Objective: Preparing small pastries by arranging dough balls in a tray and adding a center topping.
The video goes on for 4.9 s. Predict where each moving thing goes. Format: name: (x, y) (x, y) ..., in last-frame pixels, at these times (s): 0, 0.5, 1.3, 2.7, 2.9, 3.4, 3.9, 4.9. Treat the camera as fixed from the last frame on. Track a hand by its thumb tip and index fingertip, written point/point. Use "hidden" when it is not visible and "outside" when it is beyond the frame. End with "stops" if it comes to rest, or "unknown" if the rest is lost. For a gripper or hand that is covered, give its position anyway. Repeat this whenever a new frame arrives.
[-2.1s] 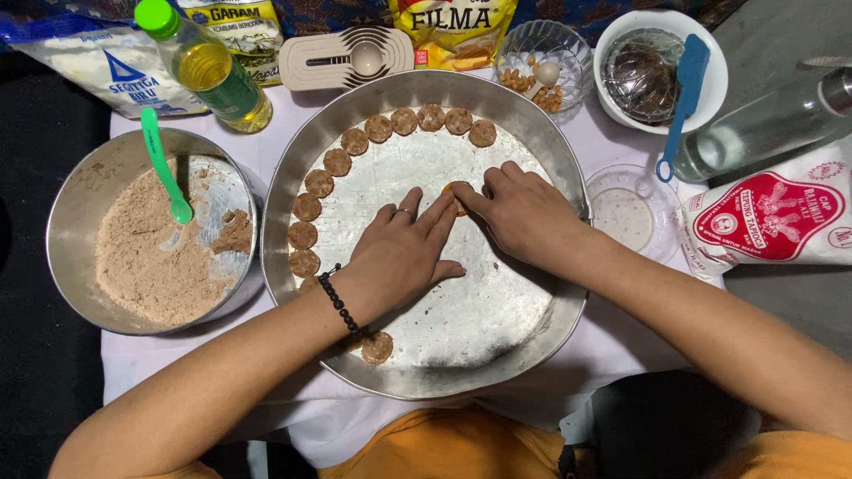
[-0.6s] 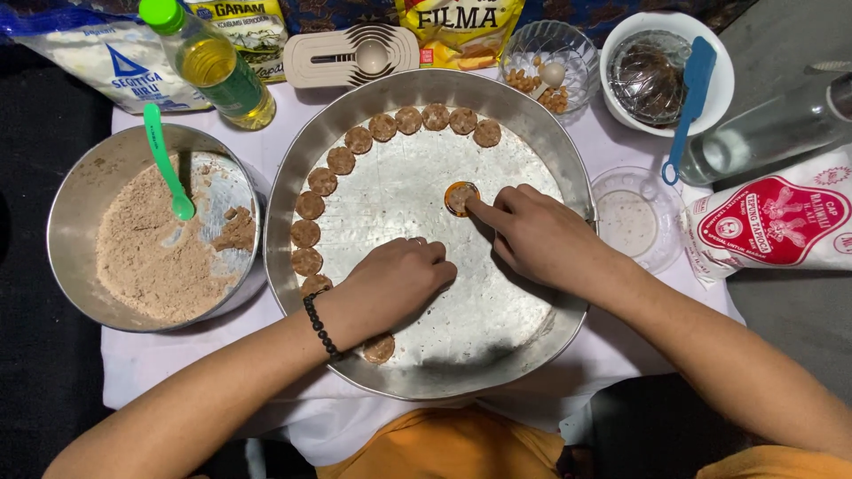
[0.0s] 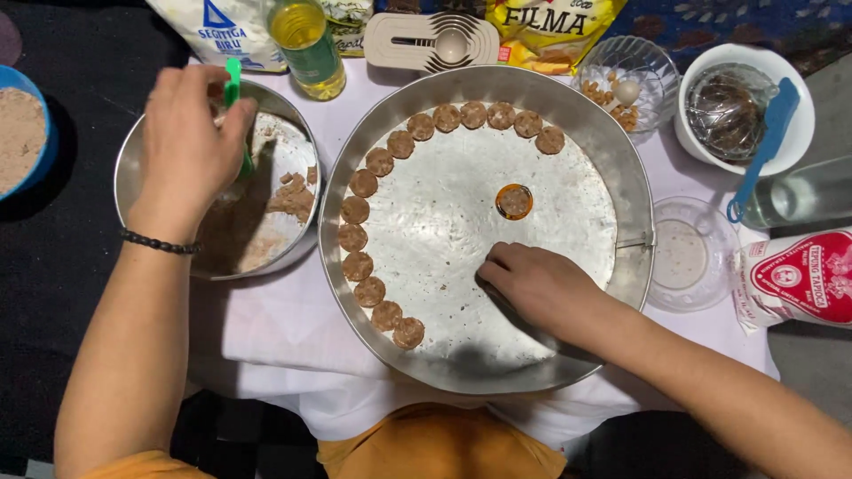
green plastic measuring spoon: (236, 113) (242, 115) (260, 153) (502, 168) (562, 198) stops
left hand: (246, 104)/(226, 80) (255, 128)/(227, 107) (116, 107)/(114, 84) (354, 133)/(360, 113) (459, 215)/(466, 195) (482, 227)/(504, 200) (483, 223)/(497, 195) (493, 252)/(510, 199)
right hand: (486, 293)/(481, 275) (451, 278)/(440, 257) (274, 143)/(261, 130) (548, 185)/(532, 164) (600, 218)/(588, 195) (595, 228)/(584, 199) (593, 229)/(584, 201) (604, 237)/(587, 198)

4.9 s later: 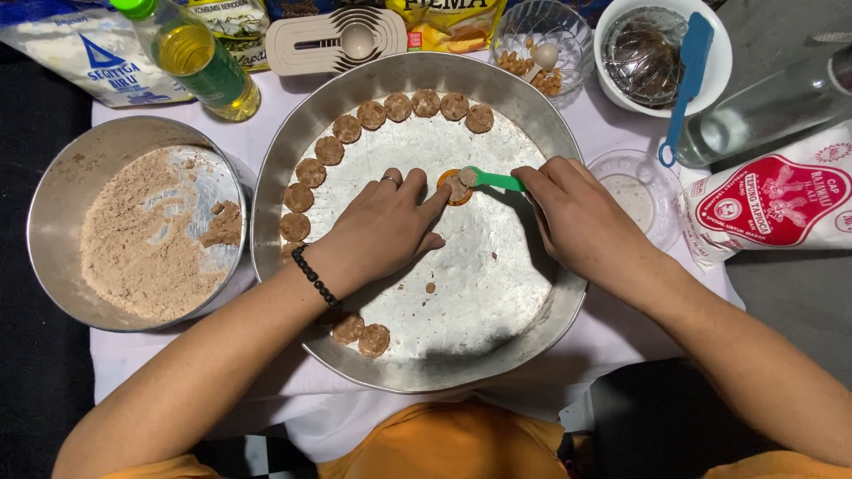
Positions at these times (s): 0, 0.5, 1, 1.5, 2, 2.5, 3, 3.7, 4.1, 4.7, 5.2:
green plastic measuring spoon: (499, 180) (496, 179) (511, 176) (392, 178) (142, 181) (89, 156) (117, 157) stops
left hand: (439, 244)/(446, 188) (441, 243)/(445, 186) (449, 239)/(460, 178) (318, 219)/(301, 211) (173, 205)/(146, 165) (119, 165)/(103, 182) (270, 192)/(260, 171) (435, 212)/(443, 167) stops
right hand: (541, 209)/(516, 173) (538, 207)/(513, 171) (549, 203)/(529, 167) (437, 191)/(417, 169) (161, 200)/(133, 156) (352, 182)/(307, 139) (499, 204)/(486, 175) (492, 223)/(455, 180) (485, 223)/(448, 185) (484, 218)/(446, 181) (486, 223)/(453, 177)

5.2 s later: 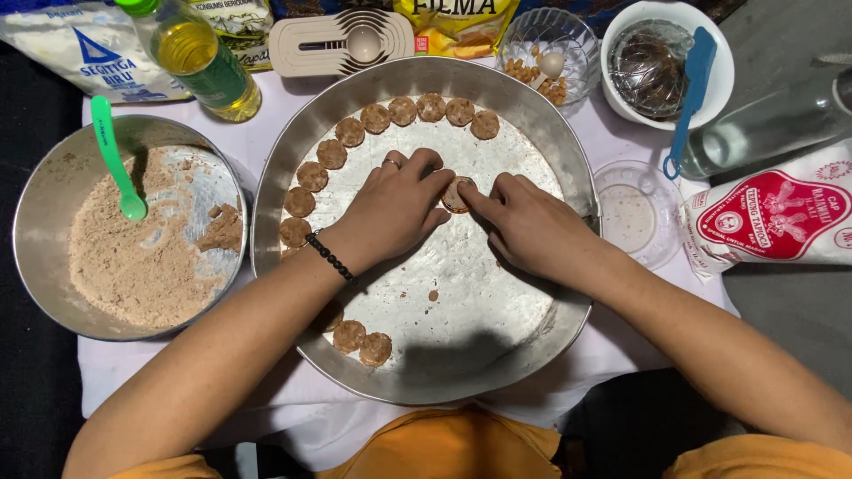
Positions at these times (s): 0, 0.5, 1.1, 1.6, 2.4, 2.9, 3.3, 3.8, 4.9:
left hand: (443, 218)/(450, 175) (446, 265)/(454, 196) (452, 272)/(453, 196) (450, 268)/(453, 194) (448, 276)/(448, 203) (446, 266)/(447, 200) (448, 275)/(447, 203) (449, 267)/(447, 198) (457, 271)/(453, 192)
right hand: (495, 232)/(462, 186) (496, 225)/(472, 184) (499, 224)/(465, 180) (502, 220)/(471, 178) (488, 223)/(460, 182) (498, 221)/(467, 176) (485, 217)/(457, 180) (503, 224)/(466, 178) (494, 222)/(466, 178)

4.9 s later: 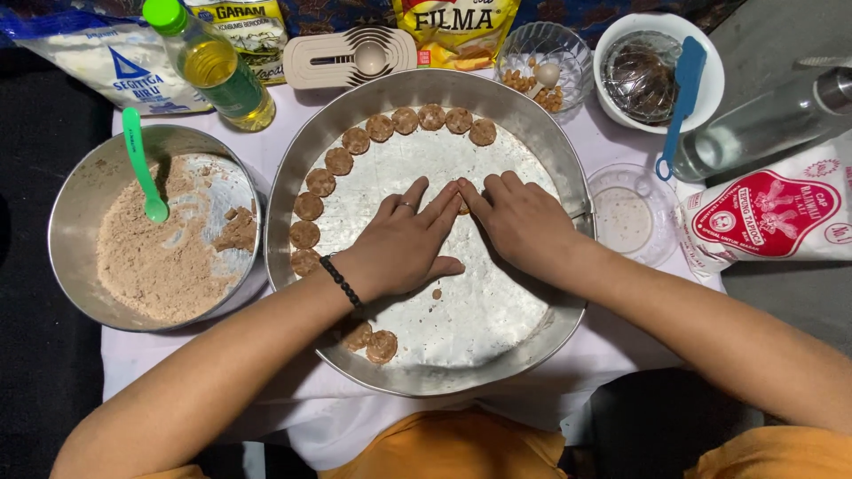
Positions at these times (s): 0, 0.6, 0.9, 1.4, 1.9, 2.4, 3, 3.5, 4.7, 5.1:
left hand: (457, 270)/(453, 195) (447, 259)/(452, 196) (441, 188)/(426, 188) (414, 207)/(415, 196) (431, 167)/(428, 157) (439, 171)/(438, 158) (462, 169)/(453, 167) (458, 164)/(453, 172) (431, 172)/(425, 164) (425, 178)/(423, 172)
right hand: (492, 222)/(465, 181) (498, 235)/(467, 194) (455, 299)/(444, 288) (449, 280)/(452, 270) (470, 162)/(471, 144) (472, 161)/(469, 148) (466, 173)/(464, 156) (465, 175)/(466, 155) (457, 192)/(452, 176) (459, 187)/(448, 173)

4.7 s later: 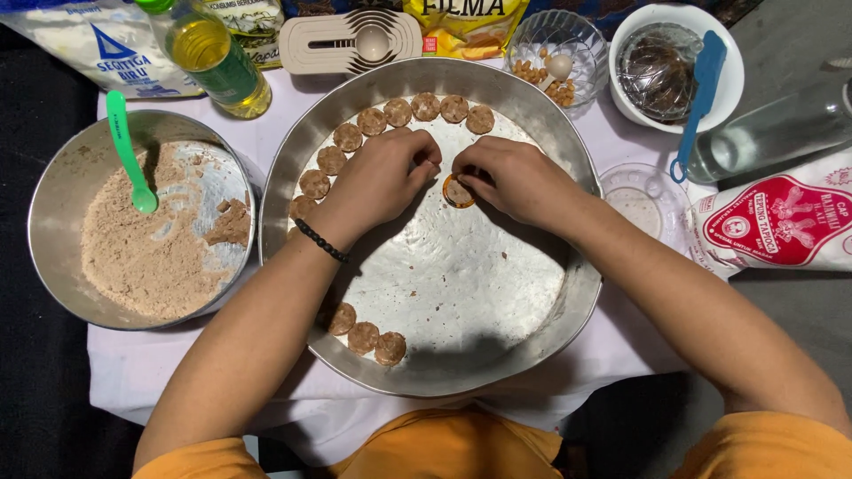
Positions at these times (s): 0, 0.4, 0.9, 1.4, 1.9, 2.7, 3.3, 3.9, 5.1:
left hand: (435, 168)/(429, 159) (428, 173)/(427, 167) (423, 201)/(433, 195) (423, 226)/(448, 193) (422, 228)/(445, 196) (435, 217)/(444, 200) (459, 172)/(461, 162) (458, 263)/(454, 192) (457, 272)/(456, 192)
right hand: (462, 189)/(457, 173) (465, 184)/(453, 170) (470, 200)/(459, 179) (494, 205)/(462, 178) (474, 214)/(453, 186) (500, 205)/(460, 181) (484, 169)/(489, 155) (479, 191)/(467, 176) (503, 206)/(470, 172)

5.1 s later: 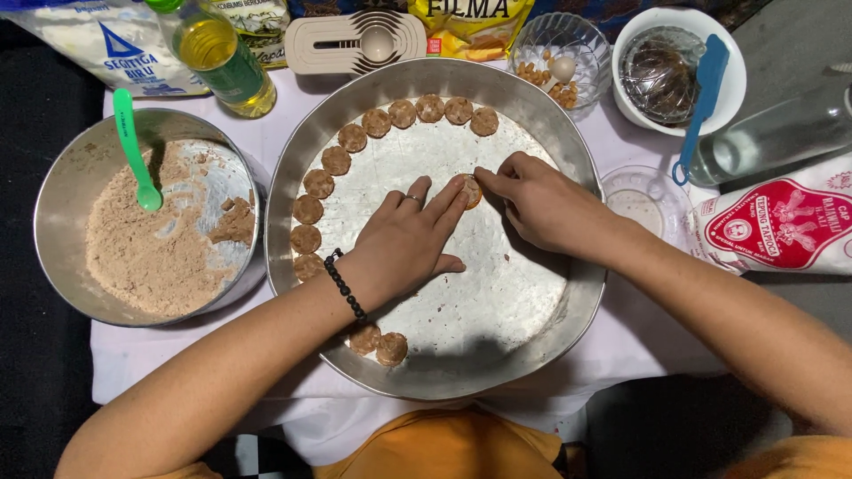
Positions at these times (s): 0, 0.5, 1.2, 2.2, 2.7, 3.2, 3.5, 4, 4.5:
left hand: (460, 272)/(459, 192) (461, 271)/(458, 189) (460, 275)/(461, 190) (459, 277)/(457, 195) (460, 272)/(457, 194) (461, 276)/(452, 195) (460, 278)/(452, 197) (458, 270)/(458, 189) (451, 257)/(459, 184)
right hand: (507, 207)/(473, 173) (512, 216)/(468, 179) (515, 223)/(468, 187) (510, 222)/(470, 187) (511, 218)/(466, 180) (503, 216)/(470, 177) (499, 230)/(463, 180) (505, 237)/(471, 189) (502, 242)/(468, 190)

